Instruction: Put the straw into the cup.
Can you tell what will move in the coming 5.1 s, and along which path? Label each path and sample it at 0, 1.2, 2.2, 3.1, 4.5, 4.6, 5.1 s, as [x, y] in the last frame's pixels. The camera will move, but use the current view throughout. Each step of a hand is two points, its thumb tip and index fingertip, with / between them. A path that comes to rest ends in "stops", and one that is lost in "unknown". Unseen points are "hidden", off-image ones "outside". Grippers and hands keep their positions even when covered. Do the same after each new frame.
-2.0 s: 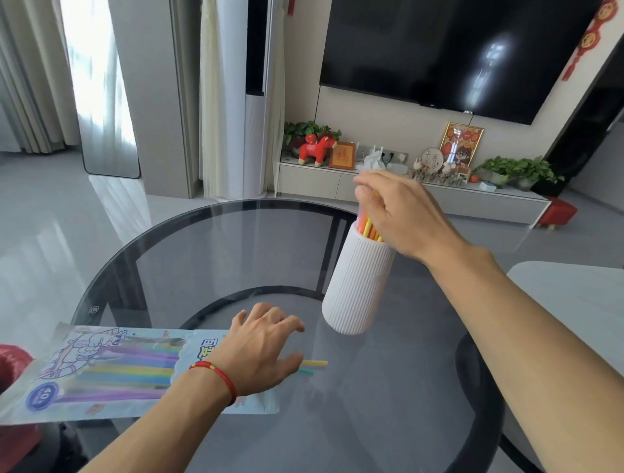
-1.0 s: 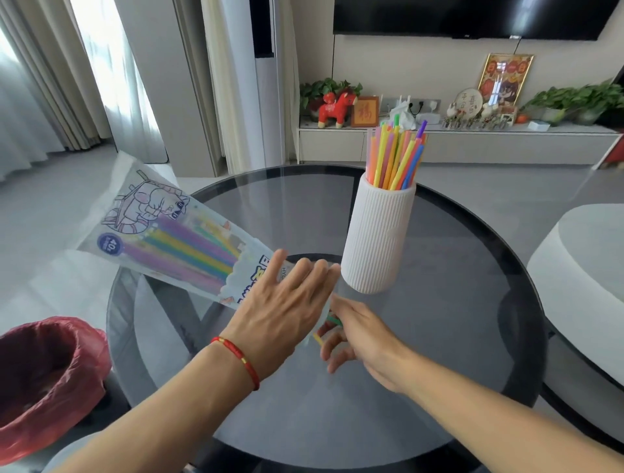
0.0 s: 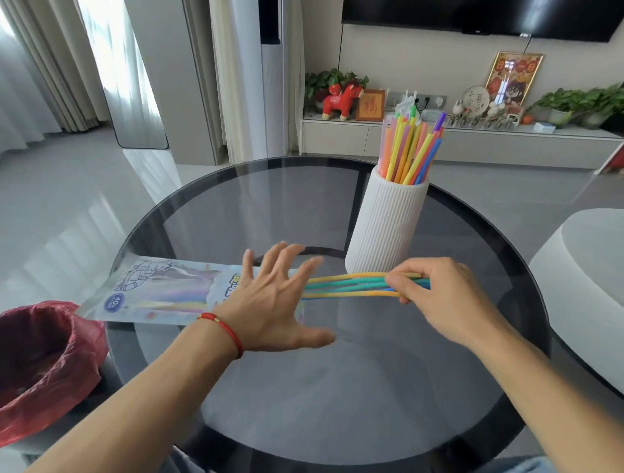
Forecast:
light blue plastic straw package: [193, 291] [183, 309] [183, 309] [183, 309] [209, 292] [221, 279] [228, 226]
bunch of teal, yellow and blue straws: [327, 287] [439, 248] [544, 185] [417, 160] hidden hidden hidden
bunch of purple, yellow and blue straws: [185, 304] [184, 319] [184, 319] [184, 319] [203, 307] [211, 293] [241, 257]
left hand: [330, 331]/[320, 258] [327, 316]/[328, 292] [333, 306]/[336, 285] [328, 294]/[334, 275] [309, 335]/[309, 266] [309, 331]/[317, 264] [310, 301]/[349, 256]
right hand: [389, 271]/[388, 285] [412, 235]/[415, 268] [455, 193]/[436, 221] [427, 105]/[439, 118] [358, 286]/[358, 300] [351, 287]/[348, 309] [340, 298]/[325, 308]

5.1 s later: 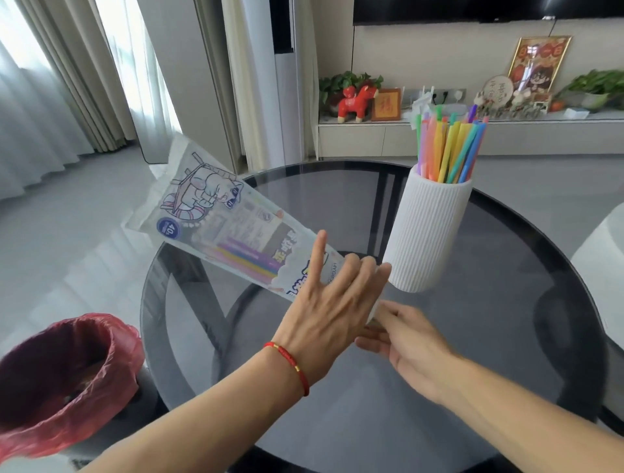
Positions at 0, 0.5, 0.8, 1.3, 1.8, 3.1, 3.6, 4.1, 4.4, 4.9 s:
light blue plastic straw package: [255, 239] [229, 251] [232, 280] [219, 314] stops
bunch of purple, yellow and blue straws: [268, 268] [353, 273] [357, 286] [439, 265] [396, 276] [494, 253] outside [533, 81] [482, 97] [474, 166]
left hand: [340, 311]/[377, 263] [299, 300]/[336, 241] [302, 323]/[327, 248] [343, 338]/[316, 253] [372, 278]/[360, 277] [387, 307]/[386, 268] [474, 137]/[408, 119] [468, 106]/[455, 147] [459, 117]/[443, 131] [481, 212]/[447, 166]
right hand: [369, 306]/[354, 317] [411, 278]/[403, 277] [421, 283]/[416, 282] [513, 268]/[507, 261] [497, 246]/[494, 213] [446, 252]/[448, 280] [595, 107]/[572, 140] [483, 104]/[491, 137] [451, 116]/[462, 118] [477, 71]/[478, 1]

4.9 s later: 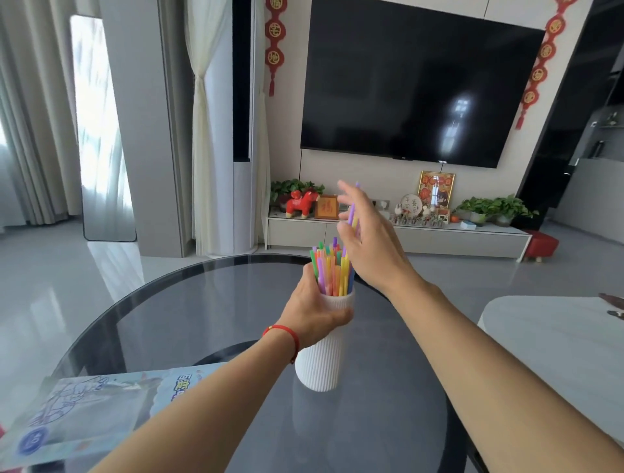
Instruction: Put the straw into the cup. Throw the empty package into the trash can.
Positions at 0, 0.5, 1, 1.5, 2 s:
light blue plastic straw package: [122, 410] [122, 410] [122, 410] [132, 407] outside
left hand: [356, 311]/[335, 274] [353, 311]/[334, 269] [315, 336]/[300, 300] [167, 428]/[173, 430] outside
right hand: [342, 219]/[340, 183] [318, 257]/[316, 231] [295, 283]/[294, 291] [178, 408]/[217, 355] outside/[10, 468]

